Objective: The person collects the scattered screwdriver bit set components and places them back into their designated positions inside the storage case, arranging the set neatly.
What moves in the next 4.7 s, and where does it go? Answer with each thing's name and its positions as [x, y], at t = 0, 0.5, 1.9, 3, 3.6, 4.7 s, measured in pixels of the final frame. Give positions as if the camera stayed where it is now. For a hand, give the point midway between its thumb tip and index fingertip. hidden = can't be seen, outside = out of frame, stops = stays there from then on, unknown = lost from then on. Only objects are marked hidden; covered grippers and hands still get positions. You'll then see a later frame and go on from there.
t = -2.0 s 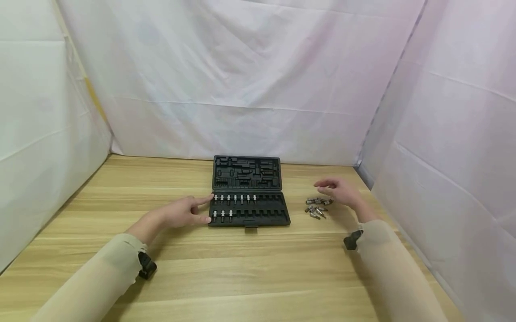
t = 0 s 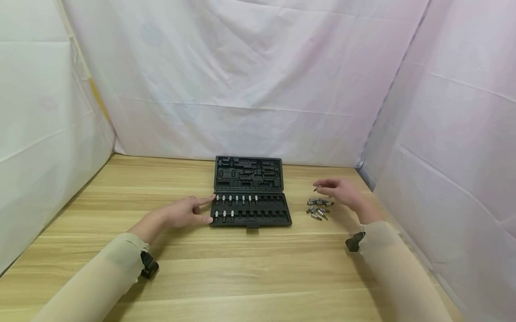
silver screwdriver bit socket: [317, 188] [297, 187] [264, 197] stops
right hand: [317, 187] [299, 188] [263, 196] [263, 199] [262, 199] [269, 194]

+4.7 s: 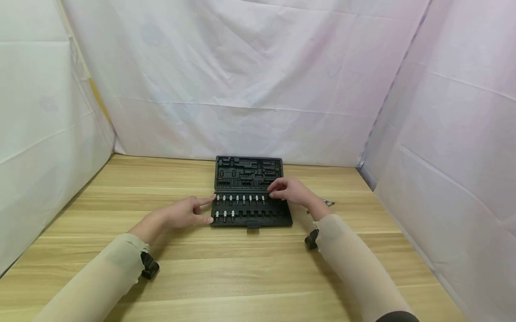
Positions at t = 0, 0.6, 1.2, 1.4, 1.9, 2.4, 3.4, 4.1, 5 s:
silver screwdriver bit socket: [330, 203] [330, 203] [330, 203] [329, 203] [330, 203] [332, 203] [297, 195] [283, 191] [270, 196]
right hand: [270, 194] [298, 192] [330, 202] [333, 205] [333, 207] [334, 206] [298, 194] [282, 192] [270, 196]

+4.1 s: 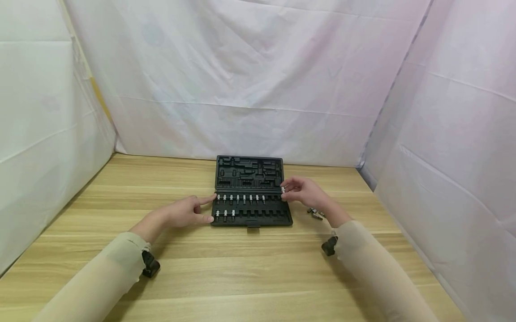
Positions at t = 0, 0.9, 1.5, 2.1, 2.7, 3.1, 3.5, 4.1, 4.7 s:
silver screwdriver bit socket: [283, 191] [270, 195] stops
right hand: [282, 192] [271, 196] [271, 198] [271, 198] [268, 192] stops

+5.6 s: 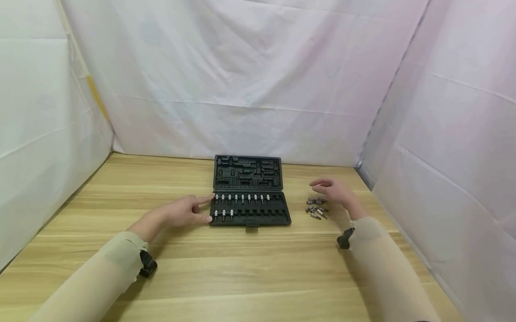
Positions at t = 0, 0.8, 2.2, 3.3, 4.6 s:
silver screwdriver bit socket: [322, 199] [323, 200] [293, 188] [274, 196] [274, 197]
right hand: [313, 187] [327, 199] [294, 188] [275, 196] [275, 190]

